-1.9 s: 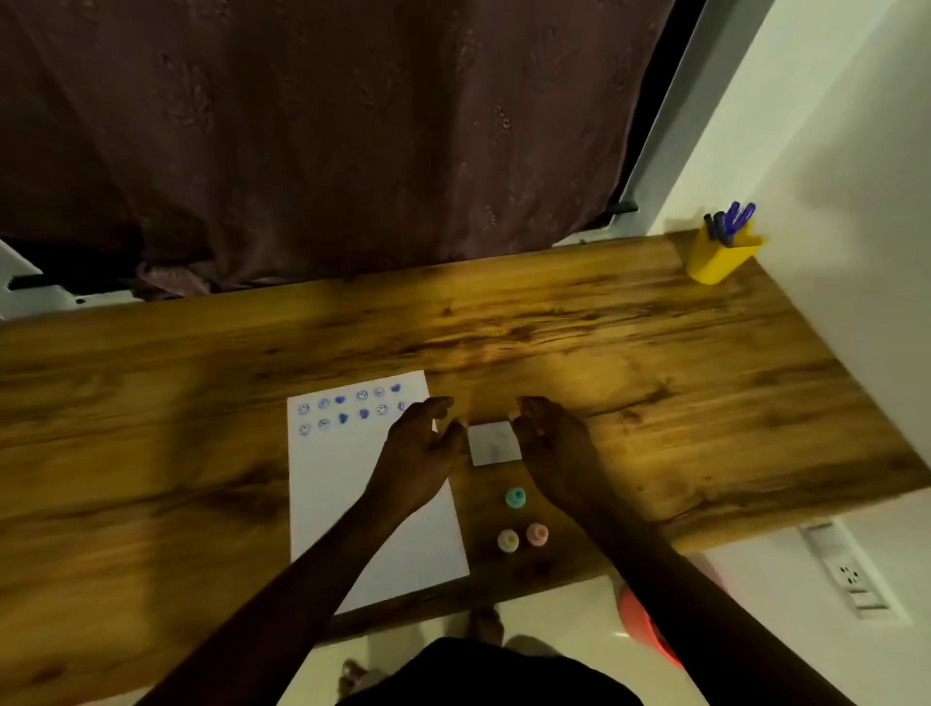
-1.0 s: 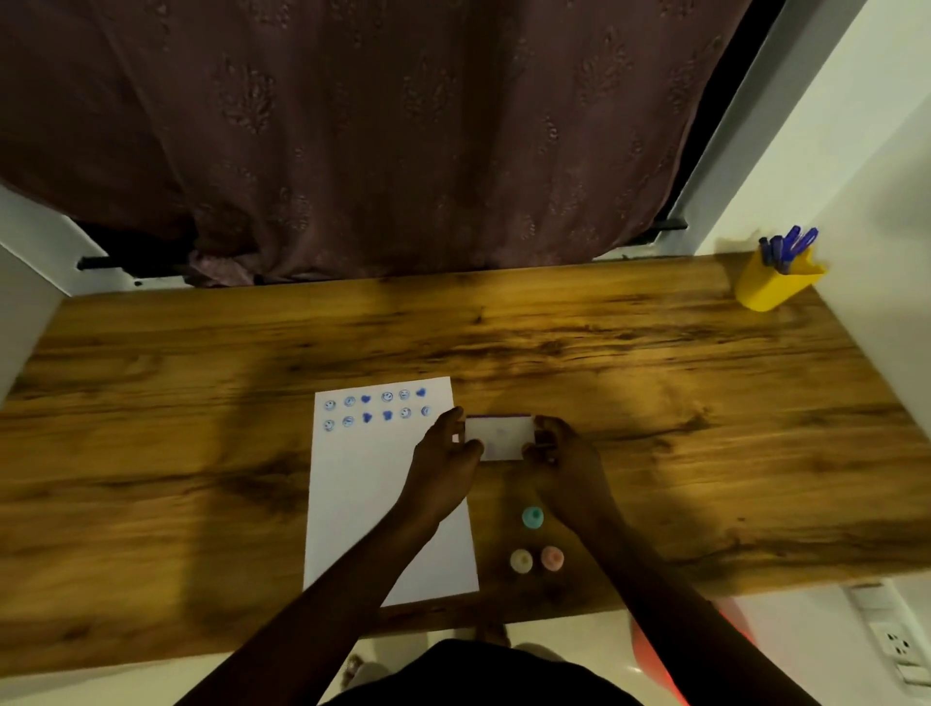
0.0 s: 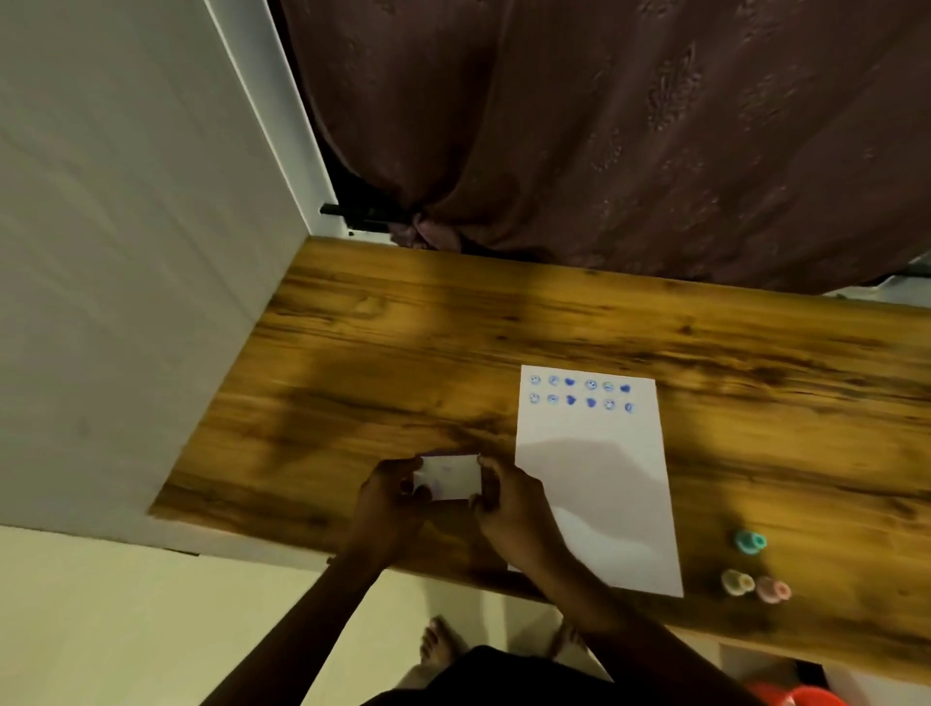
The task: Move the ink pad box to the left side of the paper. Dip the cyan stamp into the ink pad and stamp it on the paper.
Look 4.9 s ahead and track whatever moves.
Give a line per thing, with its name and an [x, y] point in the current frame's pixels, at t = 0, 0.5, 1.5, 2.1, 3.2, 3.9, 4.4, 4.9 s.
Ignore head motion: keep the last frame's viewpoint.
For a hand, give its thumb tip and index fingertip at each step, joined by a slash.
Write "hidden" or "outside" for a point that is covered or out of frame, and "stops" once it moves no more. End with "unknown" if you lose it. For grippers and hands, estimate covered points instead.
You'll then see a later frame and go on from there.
ink pad box with white lid: [448, 476] [459, 478] [452, 463] [451, 459] [447, 452] stops
cyan stamp: [751, 542] [751, 542] [751, 542] [751, 542] [761, 541] [648, 469] [542, 454] [461, 474]
cyan stamp cap: hidden hidden hidden hidden hidden [639, 466] [480, 444] [375, 455]
left hand: [424, 491]/[417, 464] [449, 501]/[456, 460] [449, 427]/[462, 424] [450, 436]/[454, 410] [656, 521]/[653, 499] [644, 484]/[650, 462] [490, 450]/[485, 462] [384, 458]/[384, 463]
right hand: [469, 494]/[477, 454] [475, 495]/[488, 452] [479, 478]/[483, 458] [477, 481]/[483, 460] [738, 533]/[765, 517] [655, 444]/[650, 434] [526, 458]/[539, 460] [455, 483]/[454, 448]

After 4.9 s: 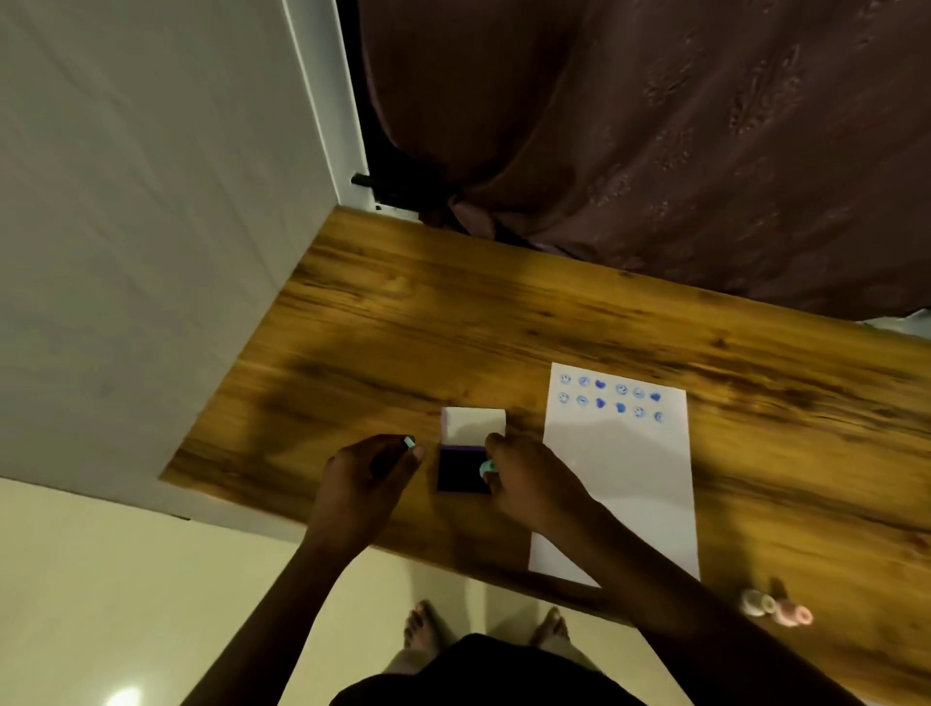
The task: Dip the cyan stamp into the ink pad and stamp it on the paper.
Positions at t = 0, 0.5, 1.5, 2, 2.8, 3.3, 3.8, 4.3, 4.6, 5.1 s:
cyan stamp: [487, 469] [482, 471] [568, 409] [562, 412] [619, 414] [653, 480] [710, 510] [817, 474] stops
cyan stamp cap: [409, 443] [423, 438] [441, 457] [454, 440] [538, 467] [630, 480] [702, 507] hidden hidden hidden
left hand: [419, 447]/[416, 451] [432, 442]/[431, 455] [448, 463]/[447, 464] [461, 447]/[460, 454] [546, 486]/[549, 453] [630, 502]/[644, 460] [704, 529]/[727, 485] [695, 522]/[703, 495] [698, 526]/[713, 501] [713, 538]/[727, 521]
right hand: [482, 478]/[483, 442] [472, 484]/[477, 439] [561, 415]/[570, 397] [553, 421]/[566, 403] [613, 419]/[616, 413] [656, 491]/[648, 468] [720, 496]/[713, 500] [814, 477]/[825, 478] [814, 484]/[828, 477] [801, 593]/[829, 607]

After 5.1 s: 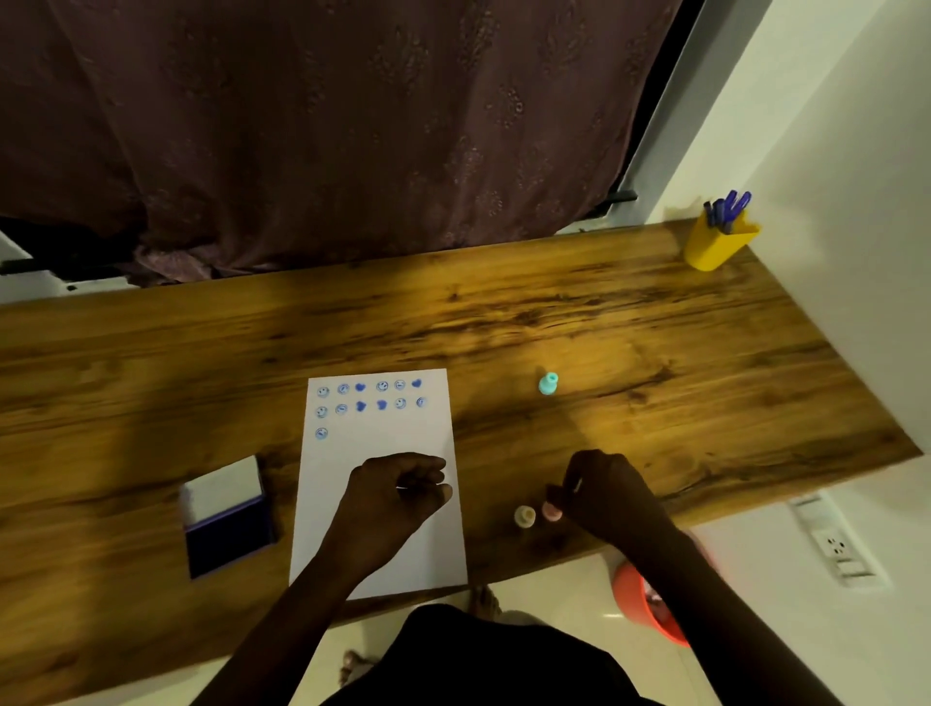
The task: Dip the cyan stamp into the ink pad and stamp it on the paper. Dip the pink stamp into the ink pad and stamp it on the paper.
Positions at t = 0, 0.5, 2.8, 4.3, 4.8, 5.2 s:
pink stamp: [551, 511] [541, 466] hidden [335, 432] [334, 423] [323, 429]
pink stamp cap: hidden hidden [130, 557] [229, 527] [214, 520] [277, 491]
left hand: [450, 488]/[448, 469] [440, 490]/[438, 469] [134, 568]/[134, 540] [238, 539]/[213, 509] [224, 527]/[221, 512] [279, 506]/[278, 481]
right hand: [547, 490]/[570, 489] [529, 465]/[547, 469] [247, 538]/[250, 542] [333, 443]/[341, 422] [328, 426]/[341, 407] [326, 436]/[321, 423]

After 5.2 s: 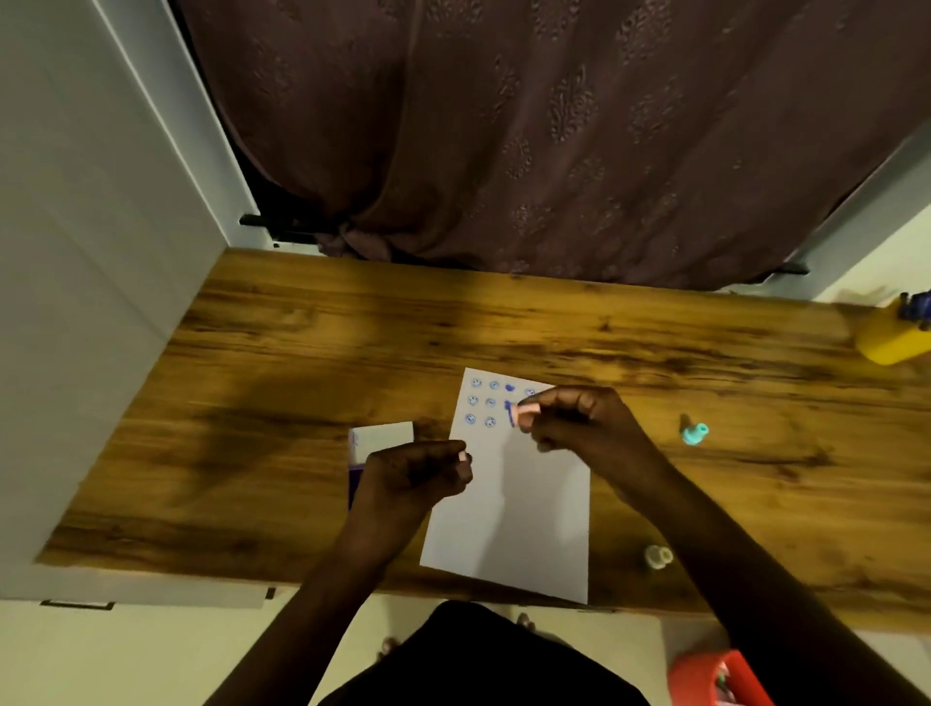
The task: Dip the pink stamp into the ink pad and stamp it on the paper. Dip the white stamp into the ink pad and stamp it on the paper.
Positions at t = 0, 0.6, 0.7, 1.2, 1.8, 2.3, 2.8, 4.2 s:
pink stamp: [522, 412] [576, 461] [582, 470] [744, 433] [722, 434] stops
white stamp: [659, 556] [659, 556] [659, 556] [659, 556] [659, 556] [659, 556] [641, 513] [382, 481]
pink stamp cap: [463, 456] [554, 459] [572, 466] hidden hidden hidden hidden hidden
left hand: [463, 469]/[464, 448] [553, 478]/[555, 439] [569, 483]/[573, 444] [615, 484]/[619, 459] [612, 486]/[617, 457] [612, 486]/[618, 461] [599, 496]/[597, 463] [307, 491]/[313, 485]
right hand: [523, 419]/[517, 407] [577, 467]/[566, 455] [590, 463]/[580, 468] [745, 429]/[745, 437] [726, 430]/[726, 430] [658, 531]/[676, 521] [633, 510]/[639, 516] [375, 486]/[379, 469]

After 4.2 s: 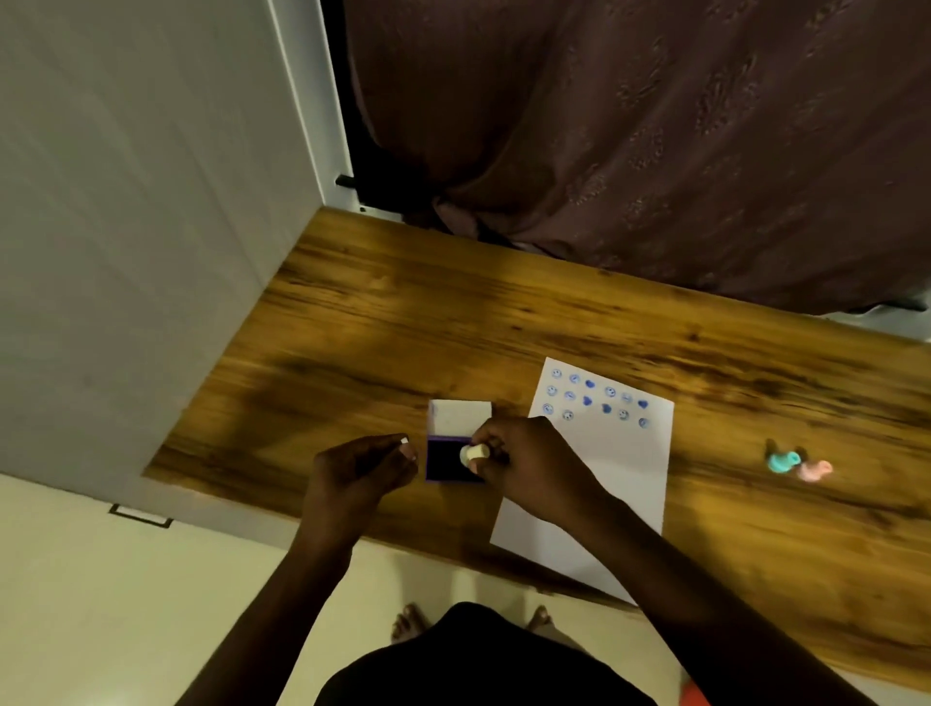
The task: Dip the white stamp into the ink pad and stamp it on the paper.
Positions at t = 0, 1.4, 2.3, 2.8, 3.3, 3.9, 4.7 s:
white stamp: [474, 456] [440, 441] [734, 448] [671, 436] [596, 412] [576, 418] [683, 408]
white stamp cap: [404, 443] [400, 434] [690, 450] [671, 458] [617, 452] [602, 444] [631, 447]
left hand: [408, 453]/[413, 448] [403, 446]/[405, 436] [686, 462]/[699, 437] [669, 466]/[678, 443] [620, 455]/[611, 443] [601, 446]/[599, 435] [636, 462]/[631, 437]
right hand: [468, 459]/[472, 444] [445, 433]/[445, 426] [752, 454]/[735, 445] [675, 436]/[672, 435] [600, 412]/[600, 404] [581, 426]/[581, 410] [692, 408]/[681, 408]

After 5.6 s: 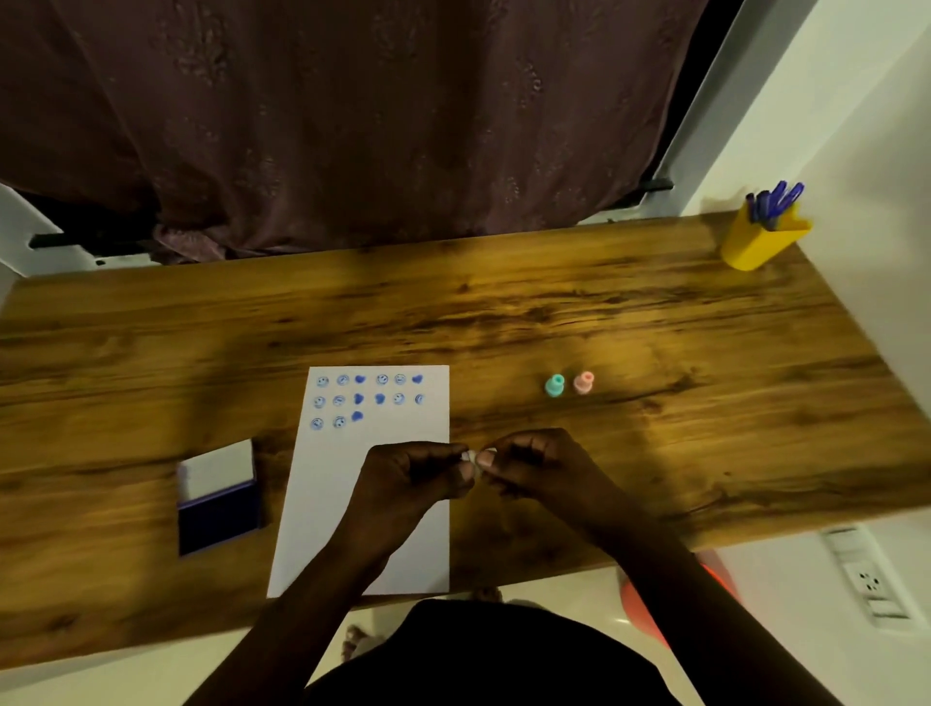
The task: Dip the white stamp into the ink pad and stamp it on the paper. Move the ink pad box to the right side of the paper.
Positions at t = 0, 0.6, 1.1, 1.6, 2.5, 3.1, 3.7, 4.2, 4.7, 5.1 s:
ink pad box with white lid: [220, 496] [220, 496] [220, 496] [220, 496] [220, 496] [212, 496] [218, 496] [206, 511] [219, 519] [224, 523]
white stamp: [482, 459] [573, 409] [571, 403] [563, 409] stops
left hand: [466, 467]/[472, 438] [511, 466]/[508, 441] [485, 461]/[485, 443] [442, 452]/[441, 434] [174, 503]/[177, 485] [150, 503]/[158, 476] [156, 512]/[147, 471] [152, 522]/[153, 491] [156, 553]/[164, 536] [169, 554]/[170, 536]
right hand: [486, 455]/[479, 459] [571, 407]/[574, 408] [571, 396]/[578, 384] [539, 396]/[552, 388] [251, 465]/[260, 456] [238, 464]/[239, 457] [241, 471]/[241, 451] [200, 492]/[230, 472] [236, 512]/[244, 497] [240, 520]/[245, 499]

